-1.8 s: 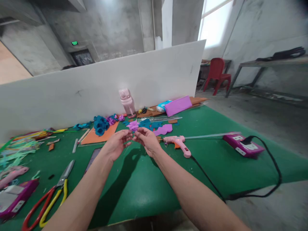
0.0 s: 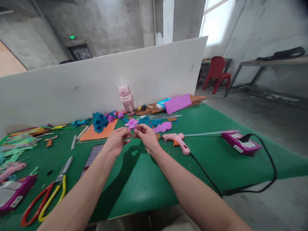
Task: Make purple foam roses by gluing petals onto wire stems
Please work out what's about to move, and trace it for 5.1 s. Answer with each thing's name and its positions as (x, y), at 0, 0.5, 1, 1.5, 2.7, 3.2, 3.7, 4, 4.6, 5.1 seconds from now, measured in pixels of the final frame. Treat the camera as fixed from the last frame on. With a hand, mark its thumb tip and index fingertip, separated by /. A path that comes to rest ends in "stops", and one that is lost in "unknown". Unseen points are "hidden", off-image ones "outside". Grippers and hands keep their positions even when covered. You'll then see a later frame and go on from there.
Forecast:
purple foam rose on a wire stem: (132, 124) (132, 124) (132, 124) (132, 124) (135, 123) (136, 123) (135, 121) (130, 124) (123, 129) (124, 128)
left hand: (131, 129)/(129, 131) (132, 129)/(129, 132) (131, 129)/(130, 131) (132, 130)/(130, 132) (134, 131)/(137, 129) (128, 127)/(128, 124) (128, 130)/(131, 134) (133, 133)/(135, 130) (131, 134)/(130, 133) (131, 133)/(129, 133)
right hand: (134, 130)/(136, 128) (134, 130)/(136, 128) (134, 130)/(136, 129) (133, 131)/(136, 130) (136, 130)/(139, 128) (136, 129)/(140, 128) (136, 127)/(139, 125) (134, 129)/(135, 128) (133, 134)/(130, 132) (131, 136)/(127, 130)

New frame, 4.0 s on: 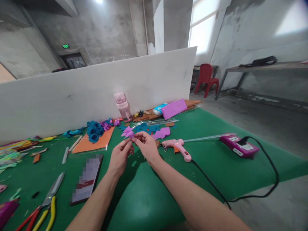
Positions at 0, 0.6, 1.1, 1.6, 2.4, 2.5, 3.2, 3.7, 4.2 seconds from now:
purple foam rose on a wire stem: (128, 133) (121, 139) (122, 137) (123, 137) (121, 136) (123, 137) (127, 140) stops
left hand: (132, 142)/(134, 138) (130, 143)/(128, 142) (129, 143)/(127, 143) (130, 143)/(127, 144) (127, 143)/(128, 141) (128, 144)/(130, 143) (131, 147)/(133, 147) stops
right hand: (133, 139)/(134, 137) (132, 143)/(129, 141) (130, 145)/(125, 140) (131, 145)/(126, 138) (136, 135)/(136, 138) (135, 137)/(133, 141) (132, 142)/(128, 140) (134, 142)/(132, 143) (134, 143)/(132, 144)

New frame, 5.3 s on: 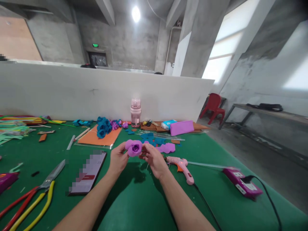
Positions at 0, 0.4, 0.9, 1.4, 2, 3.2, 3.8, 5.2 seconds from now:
purple foam rose on a wire stem: (134, 148) (136, 148) (138, 150) (135, 142) (139, 145) (136, 147) (136, 146) outside
left hand: (135, 149)/(134, 144) (134, 149)/(135, 145) (136, 152)/(138, 149) (139, 149)/(137, 151) (141, 153)/(138, 155) (132, 152)/(133, 152) (133, 150)/(133, 151) (31, 206)/(24, 201)
right hand: (146, 144)/(141, 147) (148, 143)/(147, 150) (153, 141)/(150, 145) (151, 142)/(147, 147) (139, 151)/(139, 150) (141, 151)/(140, 152) (145, 147)/(144, 150) (144, 228)/(135, 222)

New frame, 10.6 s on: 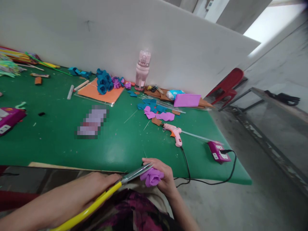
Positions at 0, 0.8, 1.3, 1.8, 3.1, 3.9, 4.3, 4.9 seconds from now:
purple foam rose on a wire stem: (152, 176) (152, 175) (156, 124) (147, 103) (141, 108) (140, 109) (140, 109) (142, 107)
large scissors with red and yellow handles: hidden hidden (31, 120) (52, 114) stops
right hand: (149, 172)/(143, 167) (150, 171)/(145, 165) (149, 129)/(147, 128) (144, 108)/(141, 108) (142, 110)/(138, 116) (142, 110)/(139, 118) (142, 110)/(138, 118) (144, 109)/(138, 114)

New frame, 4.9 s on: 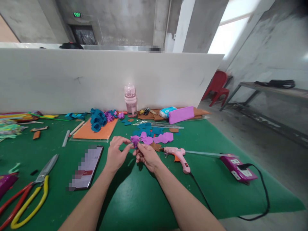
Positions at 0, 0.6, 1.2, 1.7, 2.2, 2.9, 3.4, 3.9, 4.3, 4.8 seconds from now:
left hand: (132, 144)/(130, 145) (128, 143)/(129, 143) (130, 144)/(130, 144) (128, 144)/(129, 142) (137, 150)/(137, 144) (130, 146)/(131, 146) stops
right hand: (137, 142)/(133, 148) (137, 143)/(132, 147) (135, 144)/(132, 149) (136, 144)/(132, 147) (137, 149)/(133, 138) (146, 137)/(140, 140) (141, 141)/(141, 142) (142, 140)/(143, 142) (142, 141)/(144, 143) (150, 135)/(145, 140)

